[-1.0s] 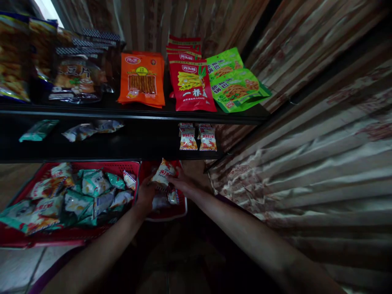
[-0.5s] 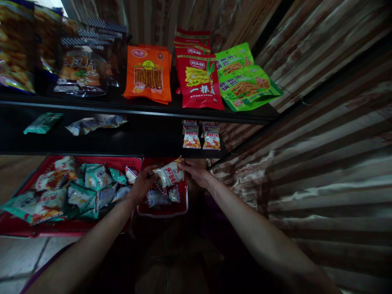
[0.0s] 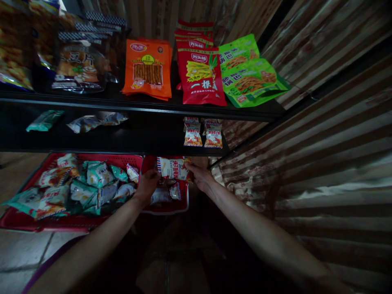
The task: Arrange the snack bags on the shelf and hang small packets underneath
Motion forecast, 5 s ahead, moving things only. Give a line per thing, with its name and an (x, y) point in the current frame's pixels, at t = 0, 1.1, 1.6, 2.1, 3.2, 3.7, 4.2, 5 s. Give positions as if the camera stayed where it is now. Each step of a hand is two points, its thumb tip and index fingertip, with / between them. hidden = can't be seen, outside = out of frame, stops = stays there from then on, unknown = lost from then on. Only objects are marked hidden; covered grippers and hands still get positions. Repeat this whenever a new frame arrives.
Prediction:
small white and orange snack packet with striped edges: (173, 169) (169, 168) (164, 170) (162, 168) (162, 168) (167, 165) (166, 165) (178, 170)
right hand: (184, 163)/(184, 165) (181, 178)/(183, 174) (174, 184)/(175, 181) (175, 178)/(175, 176) (172, 179)/(176, 177) (173, 173)/(176, 172) (171, 173)/(174, 173) (185, 156)/(185, 156)

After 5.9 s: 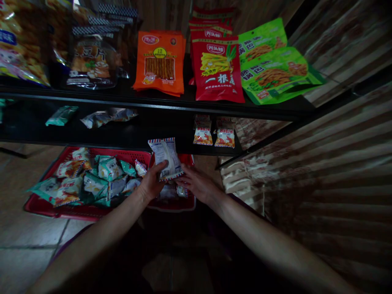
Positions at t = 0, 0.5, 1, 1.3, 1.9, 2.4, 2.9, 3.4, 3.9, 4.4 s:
small white and orange snack packet with striped edges: (166, 158) (169, 161) (169, 162) (167, 160) (171, 164) (162, 167) (172, 155) (170, 166) (171, 159) (176, 157)
left hand: (167, 163)/(168, 158) (155, 151)/(159, 152) (149, 150)/(154, 153) (148, 150)/(152, 152) (155, 155)/(153, 156) (149, 157)/(146, 156) (147, 157)/(152, 157) (166, 159)/(164, 158) (176, 163)/(170, 156) (180, 164)/(175, 150)
right hand: (181, 165)/(181, 165) (182, 169)/(185, 164) (182, 169)/(185, 167) (187, 163)/(188, 164) (190, 164)/(190, 163) (180, 177)/(171, 175) (184, 161)/(185, 162) (179, 175)/(182, 175) (179, 173)/(182, 173) (185, 158)/(187, 152)

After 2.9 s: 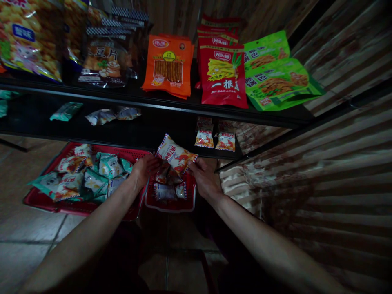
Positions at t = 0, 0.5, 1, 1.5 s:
small white and orange snack packet with striped edges: (176, 155) (172, 166) (174, 159) (179, 158)
left hand: (151, 156)/(156, 156) (170, 159)/(167, 158) (179, 163)/(172, 156) (183, 164)/(178, 150)
right hand: (187, 162)/(188, 163) (181, 175)/(184, 175) (182, 173)/(184, 173) (189, 159)/(190, 154)

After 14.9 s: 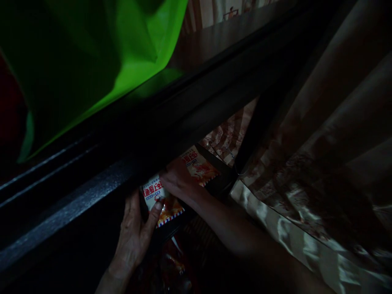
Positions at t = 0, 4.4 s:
right hand: (157, 160)/(147, 148) (111, 230)/(102, 219)

